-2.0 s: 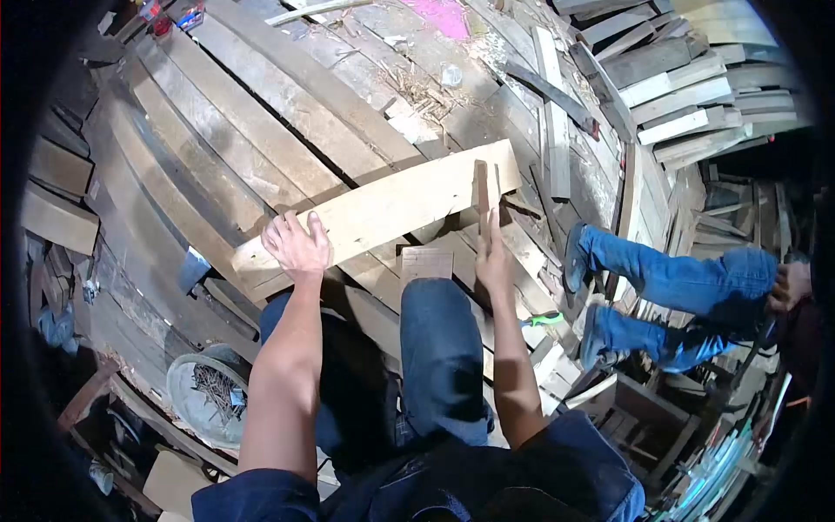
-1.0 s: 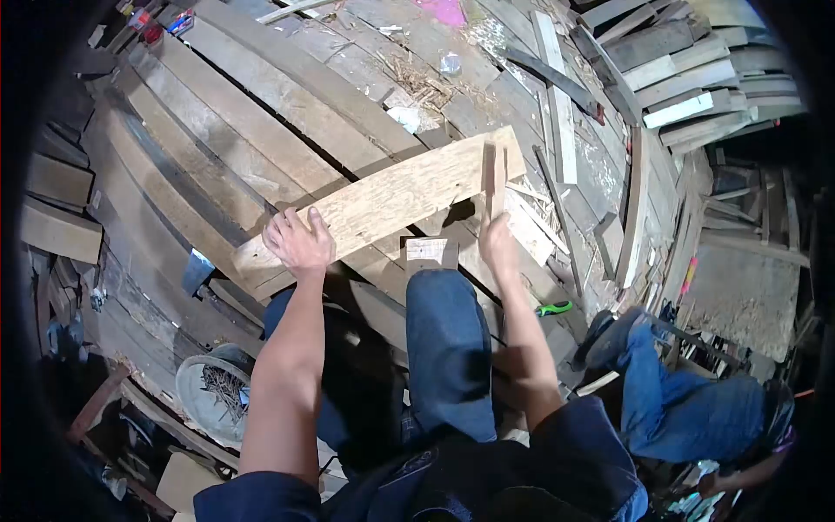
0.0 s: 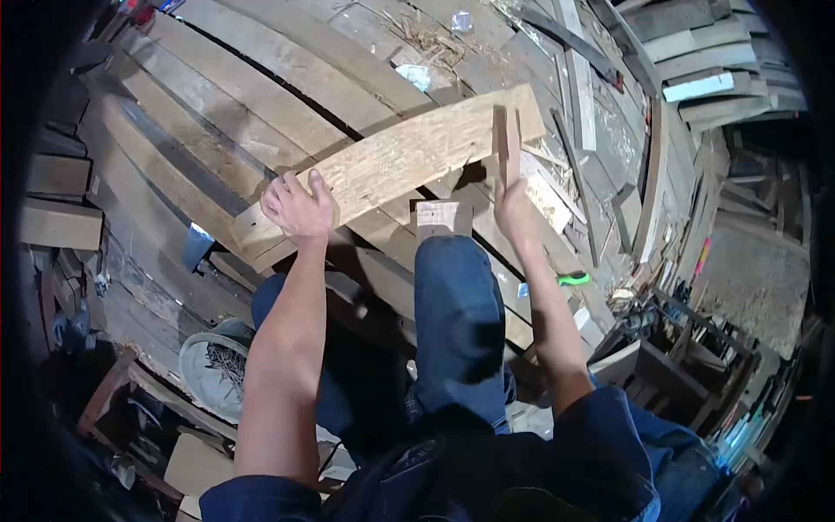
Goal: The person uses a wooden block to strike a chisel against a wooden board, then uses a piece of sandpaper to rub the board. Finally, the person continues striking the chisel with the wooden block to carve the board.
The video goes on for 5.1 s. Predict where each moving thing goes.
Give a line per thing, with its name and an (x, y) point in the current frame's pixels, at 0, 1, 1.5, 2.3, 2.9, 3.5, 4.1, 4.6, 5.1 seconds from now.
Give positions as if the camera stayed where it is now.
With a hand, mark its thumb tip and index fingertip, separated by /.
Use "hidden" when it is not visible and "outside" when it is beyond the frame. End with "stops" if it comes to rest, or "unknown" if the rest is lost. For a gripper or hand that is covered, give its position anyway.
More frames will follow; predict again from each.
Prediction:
wooden sanding block: (509, 147) (527, 124) (463, 142) (533, 111) (531, 108) (491, 150) (477, 166) (532, 123) (466, 127)
right hand: (497, 185)/(515, 186) (507, 161)/(525, 168) (473, 182)/(494, 177) (519, 141)/(532, 150) (522, 137)/(539, 146) (504, 190)/(522, 182) (494, 198)/(512, 190) (520, 154)/(534, 162) (480, 164)/(500, 163)

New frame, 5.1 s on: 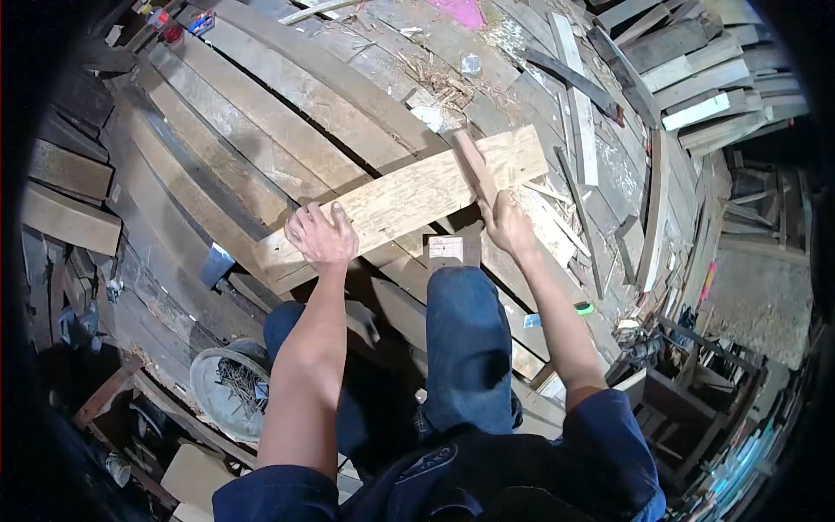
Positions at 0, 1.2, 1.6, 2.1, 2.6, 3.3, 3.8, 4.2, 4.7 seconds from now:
wooden sanding block: (475, 167) (531, 177) (465, 200) (503, 185) (474, 172) (464, 159) (438, 167) (494, 142) (458, 144)
right hand: (487, 201)/(505, 200) (509, 213)/(524, 214) (483, 231)/(498, 223) (507, 219)/(523, 215) (478, 209)/(494, 207) (467, 196)/(485, 195) (459, 191)/(477, 185) (513, 165)/(521, 140) (479, 153)/(476, 152)

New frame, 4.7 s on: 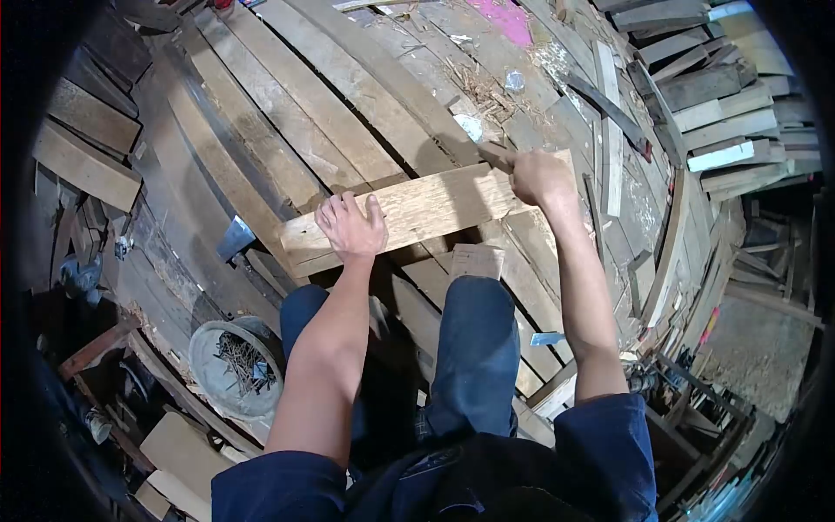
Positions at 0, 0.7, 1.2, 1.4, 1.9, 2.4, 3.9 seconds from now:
wooden sanding block: (501, 158) (490, 170) (501, 179) (505, 182) (485, 216) (517, 209) (547, 198)
right hand: (521, 170)/(517, 168) (516, 185)/(502, 170) (519, 201)/(518, 182) (513, 213)/(515, 197) (513, 252)/(513, 223) (518, 251)/(524, 225) (533, 234)/(549, 208)

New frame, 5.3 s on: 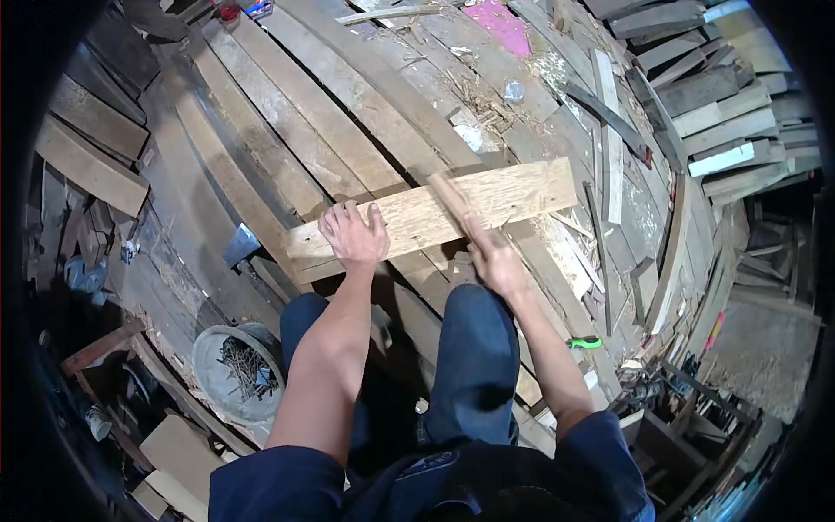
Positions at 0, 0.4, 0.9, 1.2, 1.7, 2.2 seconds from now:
wooden sanding block: (458, 209) (435, 201) (426, 201) (515, 177) (462, 184) (455, 184)
right hand: (482, 243)/(481, 210) (466, 242)/(462, 204) (449, 243)/(444, 204) (516, 211)/(523, 183) (485, 213)/(482, 200) (478, 208)/(466, 184)

